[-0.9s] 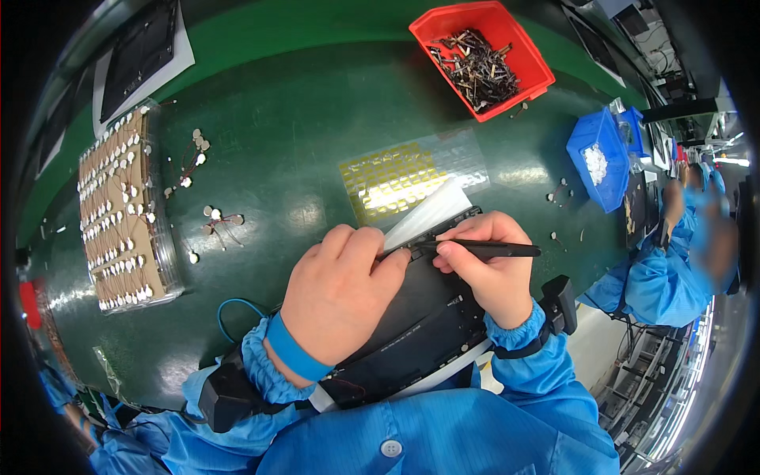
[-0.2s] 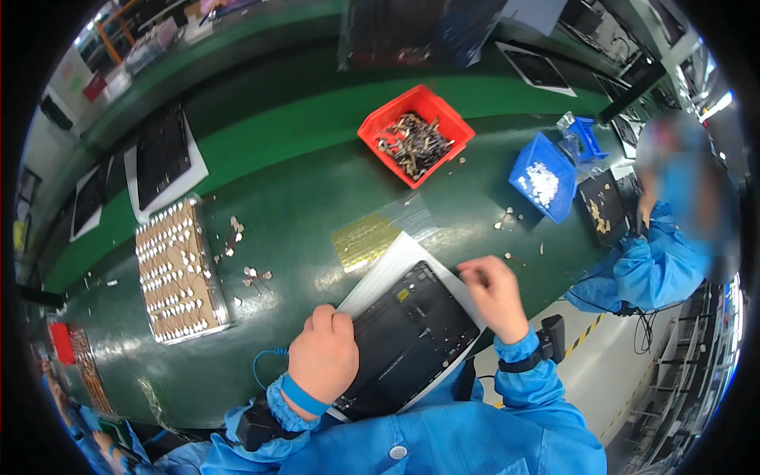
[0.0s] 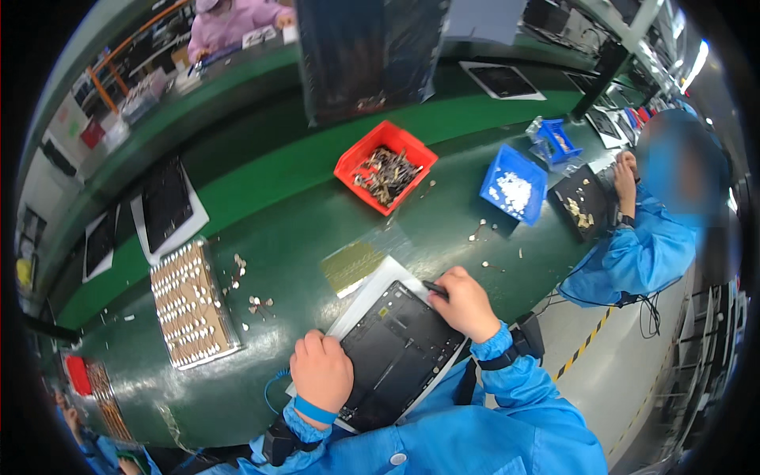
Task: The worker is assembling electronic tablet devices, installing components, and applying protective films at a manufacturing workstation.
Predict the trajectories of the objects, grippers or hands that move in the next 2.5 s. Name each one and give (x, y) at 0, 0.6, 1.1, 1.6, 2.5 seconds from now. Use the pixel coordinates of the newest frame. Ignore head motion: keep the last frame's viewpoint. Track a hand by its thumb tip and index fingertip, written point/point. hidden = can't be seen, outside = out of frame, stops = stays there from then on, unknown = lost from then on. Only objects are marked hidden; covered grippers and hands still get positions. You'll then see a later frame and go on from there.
black tablet housing on white protective sheet: (392, 354) (331, 300) (266, 144) (268, 135) (268, 135)
black tweezers: (437, 289) (498, 263) (456, 275) (457, 277) (539, 305)
left hand: (341, 357)/(334, 343) (263, 298)/(264, 296) (236, 166)/(234, 164) (267, 298)/(258, 260) (400, 357)/(388, 311)
right hand: (433, 298)/(437, 289) (465, 261)/(465, 255) (434, 270)/(431, 271) (432, 271)/(429, 269) (517, 288)/(517, 285)

